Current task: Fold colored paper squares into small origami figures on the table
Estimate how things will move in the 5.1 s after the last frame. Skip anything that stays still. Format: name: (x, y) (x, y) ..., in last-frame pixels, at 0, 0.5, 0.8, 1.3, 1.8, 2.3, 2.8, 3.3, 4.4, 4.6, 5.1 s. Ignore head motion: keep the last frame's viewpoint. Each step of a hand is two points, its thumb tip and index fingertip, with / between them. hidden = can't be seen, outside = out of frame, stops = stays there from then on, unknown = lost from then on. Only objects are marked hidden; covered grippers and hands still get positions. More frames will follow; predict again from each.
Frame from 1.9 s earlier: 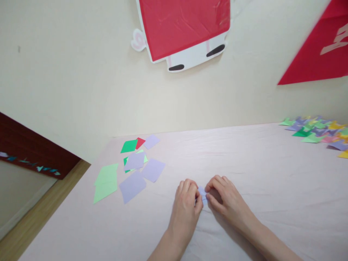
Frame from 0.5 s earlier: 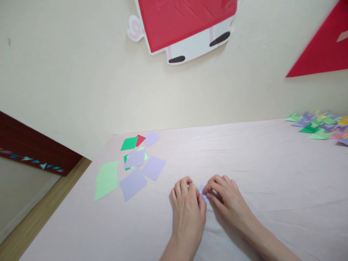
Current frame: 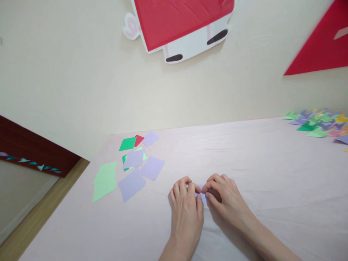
small folded lavender origami paper: (202, 194) (201, 193) (201, 194) (199, 195) (202, 194) (210, 187) (208, 193) (207, 190) stops
left hand: (194, 196)/(200, 194) (194, 197)/(200, 194) (193, 199)/(200, 194) (194, 198)/(200, 194) (193, 198)/(197, 188) (200, 194)/(201, 183) (201, 210)/(210, 200) (201, 212)/(210, 200) (202, 214)/(209, 198) stops
right hand: (209, 192)/(203, 194) (205, 194)/(202, 194) (208, 193)/(202, 194) (209, 193)/(203, 194) (212, 191)/(203, 194) (216, 192)/(214, 193) (217, 195)/(214, 199) (213, 189)/(215, 195) (212, 188)/(213, 194) (212, 189)/(213, 193) (213, 191)/(210, 190)

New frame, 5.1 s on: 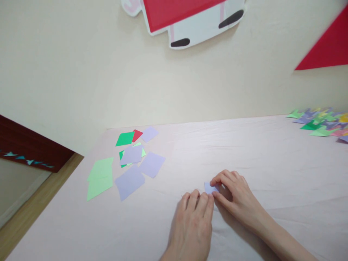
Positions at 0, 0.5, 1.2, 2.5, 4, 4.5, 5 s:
small folded lavender origami paper: (210, 188) (209, 187) (210, 188) (209, 201) stops
left hand: (204, 214)/(212, 196) (205, 214)/(213, 196) (207, 211)/(214, 195) (206, 211)/(205, 199) (201, 201)/(206, 207) stops
right hand: (216, 190)/(213, 189) (217, 187)/(216, 192) (218, 190)/(212, 184) (224, 205)/(210, 199) (214, 197)/(215, 203) (216, 198)/(216, 203) (217, 198)/(216, 203)

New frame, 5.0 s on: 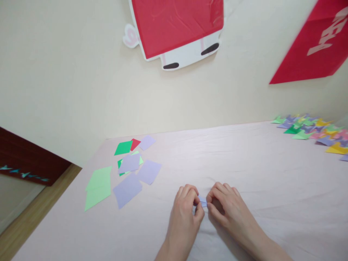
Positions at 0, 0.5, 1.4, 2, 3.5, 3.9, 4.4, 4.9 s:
small folded lavender origami paper: (202, 202) (202, 203) (200, 202) (201, 202) (198, 201) (200, 200) (198, 204) (204, 192)
left hand: (195, 205)/(199, 208) (194, 205)/(198, 208) (196, 207)/(202, 201) (193, 207)/(202, 204) (198, 199)/(197, 207) (197, 199)/(202, 200) (196, 209)/(203, 204) (196, 193)/(199, 196)
right hand: (211, 201)/(209, 206) (213, 202)/(208, 204) (210, 201)/(203, 202) (215, 207)/(203, 203) (204, 202)/(204, 210) (204, 203)/(203, 206) (203, 203)/(202, 207) (207, 195)/(206, 189)

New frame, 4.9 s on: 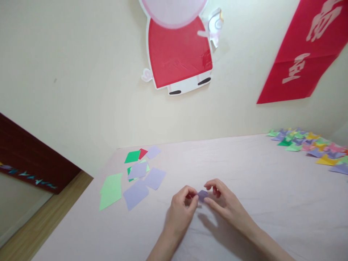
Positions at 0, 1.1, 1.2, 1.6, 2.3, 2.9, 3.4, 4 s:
left hand: (196, 197)/(198, 199) (195, 193)/(202, 191) (195, 194)/(203, 193) (196, 198)/(205, 194) (201, 189)/(202, 192) (198, 185)/(201, 190) (197, 184)/(201, 187) (198, 182)/(200, 187)
right hand: (205, 197)/(204, 193) (210, 191)/(204, 193) (209, 193)/(203, 197) (207, 191)/(204, 196) (207, 187)/(205, 191) (205, 188)/(203, 189) stops

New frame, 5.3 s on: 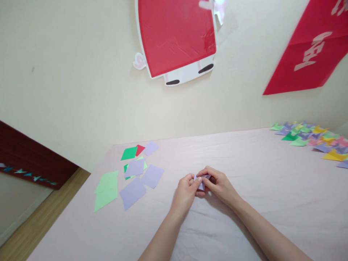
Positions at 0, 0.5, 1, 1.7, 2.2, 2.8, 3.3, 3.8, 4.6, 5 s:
left hand: (203, 177)/(203, 180) (201, 174)/(199, 179) (199, 175)/(199, 180) (202, 179)/(201, 181) (197, 173)/(202, 183) (202, 176)/(201, 182) stops
right hand: (202, 177)/(198, 178) (203, 173)/(204, 179) (204, 170)/(208, 179) (201, 174)/(204, 180) (201, 174)/(204, 180) (201, 174)/(204, 180) (204, 171)/(207, 179) (204, 172)/(208, 179) (204, 172)/(207, 178) (202, 180)/(205, 183)

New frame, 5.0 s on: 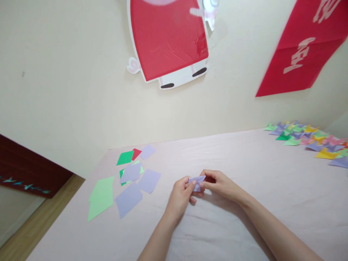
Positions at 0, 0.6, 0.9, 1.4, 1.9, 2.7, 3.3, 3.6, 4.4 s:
right hand: (199, 184)/(202, 186) (200, 182)/(205, 186) (200, 181)/(206, 186) (201, 181)/(204, 186) (200, 180)/(205, 184) (199, 181)/(202, 185) (199, 178)/(203, 184) (198, 178)/(206, 185) (199, 175)/(208, 185)

